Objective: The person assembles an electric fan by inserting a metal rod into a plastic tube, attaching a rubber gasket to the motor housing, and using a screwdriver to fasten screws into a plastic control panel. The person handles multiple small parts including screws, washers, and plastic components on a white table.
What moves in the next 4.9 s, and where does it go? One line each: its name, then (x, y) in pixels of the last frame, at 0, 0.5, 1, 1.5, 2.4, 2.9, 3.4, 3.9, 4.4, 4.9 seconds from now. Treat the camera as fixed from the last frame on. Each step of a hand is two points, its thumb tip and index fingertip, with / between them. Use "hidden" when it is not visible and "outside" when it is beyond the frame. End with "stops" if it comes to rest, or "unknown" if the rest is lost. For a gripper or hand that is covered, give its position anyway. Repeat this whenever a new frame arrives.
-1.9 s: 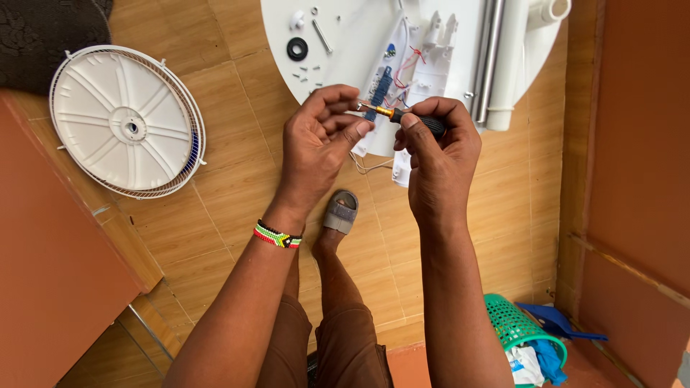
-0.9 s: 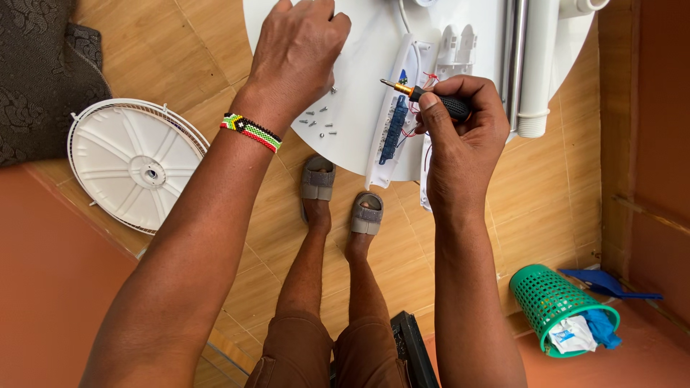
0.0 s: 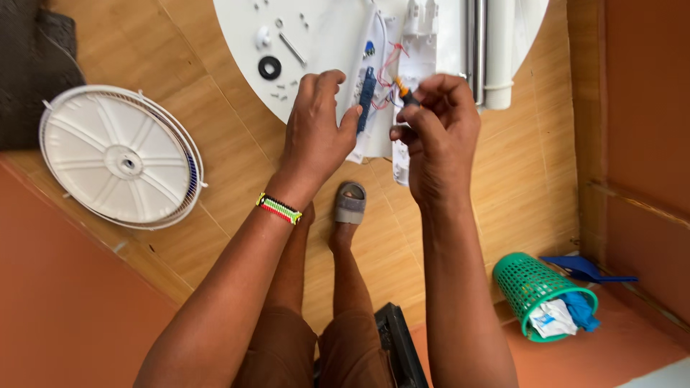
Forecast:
black and orange screwdriver: (409, 98) (382, 117) (369, 93) (409, 86) (357, 78) (421, 119) (489, 114) (506, 120) (472, 180) (598, 300)
white control panel cover with button holes: (370, 81) (371, 78) (369, 79) (361, 81) (314, 87) (388, 93) (463, 98) (479, 99) (438, 157) (442, 256)
blue push-button switch block: (365, 99) (372, 95) (374, 86) (381, 101) (347, 98) (363, 91) stops
white ribbed rear housing: (416, 70) (416, 70) (416, 70) (416, 70) (416, 70) (416, 70) (424, 90) (428, 90) (428, 90) hidden
small green circuit board: (369, 52) (375, 50) (374, 50) (364, 56) (303, 41) (382, 52) (475, 60) (488, 64) (433, 108) (426, 186)
round blue cap: (370, 45) (376, 45) (374, 46) (365, 52) (315, 36) (391, 43) (477, 56) (493, 58) (442, 104) (450, 184)
left hand: (357, 107)/(341, 74) (357, 125)/(344, 91) (358, 128)/(350, 96) (341, 125)/(332, 109) (299, 130)/(285, 110) (373, 143)/(362, 119) (397, 137)/(387, 136) (395, 135)/(382, 125) (443, 144)/(443, 104) (464, 244)/(458, 211)
right hand: (410, 109)/(427, 89) (372, 112)/(384, 110) (369, 101)/(384, 95) (382, 93)/(390, 96) (349, 82)/(362, 77) (391, 109)/(388, 108) (464, 108)/(457, 103) (480, 112)/(474, 110) (445, 165)/(446, 183) (633, 343)/(595, 293)

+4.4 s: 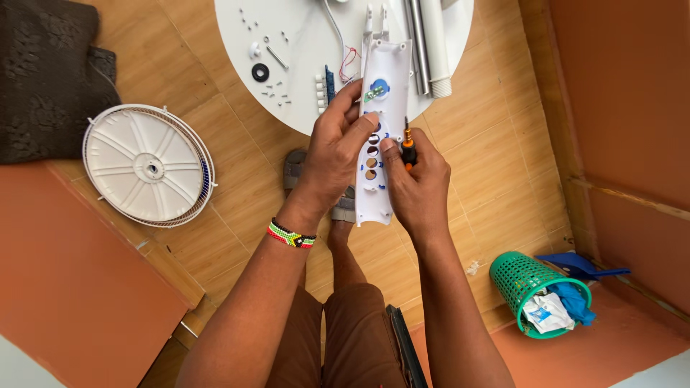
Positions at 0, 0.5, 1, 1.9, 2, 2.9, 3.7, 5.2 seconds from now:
black and orange screwdriver: (409, 150) (452, 199) hidden hidden hidden hidden hidden hidden
white control panel cover with button holes: (381, 133) (362, 200) outside hidden hidden outside outside outside
small green circuit board: (375, 94) (348, 153) outside hidden hidden outside outside outside
round blue cap: (379, 88) (361, 143) outside hidden hidden hidden outside outside
left hand: (374, 116)/(378, 87) (360, 169)/(366, 153) outside unknown
right hand: (383, 137)/(390, 155) (474, 227)/(456, 199) unknown

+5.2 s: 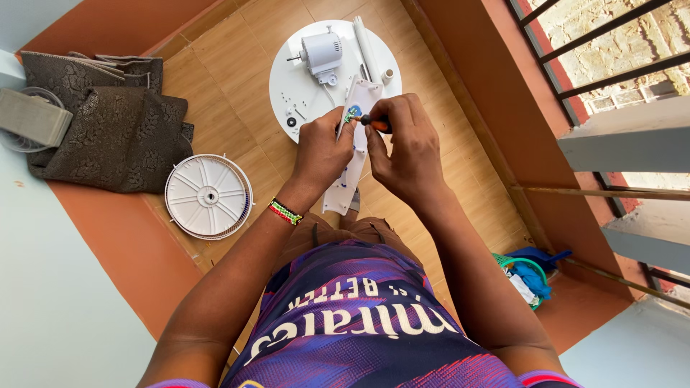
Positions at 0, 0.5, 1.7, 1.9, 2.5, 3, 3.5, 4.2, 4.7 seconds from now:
black and orange screwdriver: (374, 123) (380, 120) (377, 130) (379, 130) (385, 127) (387, 128) (383, 129) stops
right hand: (366, 125)/(374, 112) (367, 115)/(385, 109) (384, 135)/(378, 129) (388, 136)/(381, 130) (380, 132)/(390, 121) (379, 124)/(387, 125) (377, 129)/(379, 122) (374, 130)/(379, 122) (376, 137)/(378, 127)

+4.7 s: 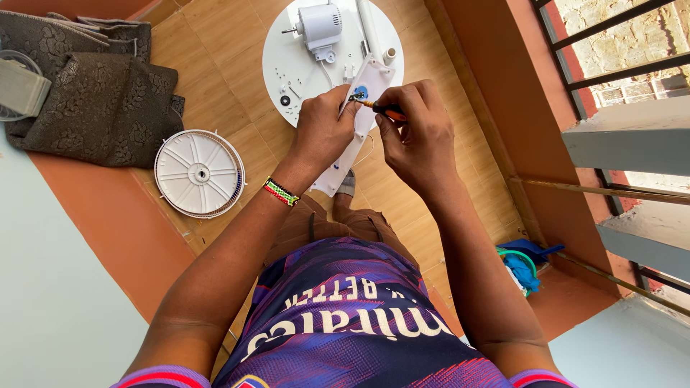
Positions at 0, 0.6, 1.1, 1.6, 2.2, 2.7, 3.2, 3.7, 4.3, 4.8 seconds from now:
black and orange screwdriver: (385, 110) (400, 97) (364, 87) (356, 89) (373, 85) (352, 84) (338, 98) (326, 95) (313, 91) (325, 94)
white control panel cover with button holes: (354, 128) (357, 125) (336, 96) (332, 97) (332, 103) (330, 103) (305, 120) (302, 124) (298, 124) (303, 116)
small green circuit board: (357, 98) (356, 92) hidden hidden hidden hidden (300, 110) (295, 112) (290, 115) (290, 105)
round blue cap: (361, 93) (364, 88) hidden hidden (330, 81) (330, 82) (300, 103) (297, 109) (291, 110) (300, 103)
small silver screw: hidden (371, 81) (343, 76) (337, 80) (340, 88) (337, 89) hidden hidden hidden hidden
left hand: (357, 101)/(358, 101) (358, 97)/(347, 63) (338, 80)/(339, 80) (336, 86)/(336, 74) (338, 90)/(339, 88) (336, 90)/(338, 87) (308, 115)/(307, 102) (305, 121)/(303, 112) (300, 120)/(297, 111) (306, 119)/(300, 97)
right hand: (380, 118)/(384, 106) (399, 103)/(405, 93) (365, 89)/(368, 86) (359, 91)/(360, 88) (355, 91)/(356, 85) (338, 90)/(341, 84) (330, 100)/(333, 99) (321, 97)/(324, 96) (312, 93)/(312, 90) (310, 94)/(319, 99)

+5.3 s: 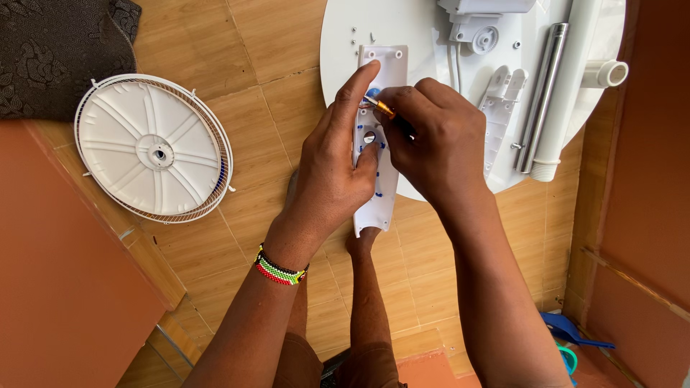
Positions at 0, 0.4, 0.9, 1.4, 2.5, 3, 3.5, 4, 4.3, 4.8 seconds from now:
black and orange screwdriver: (392, 115) (385, 118) (435, 57) (442, 63) hidden hidden hidden hidden hidden hidden
white control panel cover with button holes: (377, 140) (374, 140) (360, 132) (352, 152) hidden hidden hidden hidden hidden hidden
small green circuit board: (371, 106) (365, 107) (410, 49) (435, 32) stops
round blue cap: (374, 95) (371, 94) (352, 91) (343, 118) hidden hidden hidden hidden hidden hidden
left hand: (369, 142)/(371, 61) (369, 140)/(363, 60) (356, 130)/(319, 37) (352, 113)/(323, 65) unknown
right hand: (381, 109)/(384, 99) (376, 110)/(376, 100) (412, 53)/(422, 53) (417, 51)/(444, 34) unknown

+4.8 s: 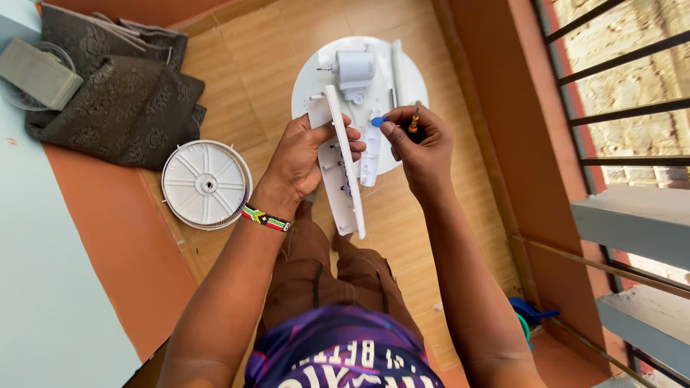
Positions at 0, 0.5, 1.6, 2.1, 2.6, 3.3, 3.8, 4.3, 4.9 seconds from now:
black and orange screwdriver: (414, 126) (349, 121) (403, 139) (458, 186) (421, 177) (445, 184) (451, 184) (487, 178) (445, 199)
white control panel cover with button holes: (339, 162) (314, 137) (370, 131) (378, 153) (391, 162) (394, 163) (405, 165) (396, 141) (400, 175)
round blue cap: (377, 122) (334, 121) hidden hidden hidden hidden hidden hidden hidden
left hand: (338, 119)/(346, 121) (303, 123)/(311, 114) (349, 110)/(368, 98) (368, 124)/(377, 124) (398, 134)/(398, 142) (404, 133)/(390, 145) (414, 132)/(396, 146) (399, 150)/(397, 133) (369, 141)/(397, 160)
right hand: (384, 124)/(387, 122) (335, 121)/(338, 120) (379, 138)/(378, 133) (464, 165)/(443, 147) (417, 175)/(421, 171) (415, 175)/(430, 175) (424, 182)/(431, 177) (464, 171)/(464, 158) (427, 181)/(436, 176)

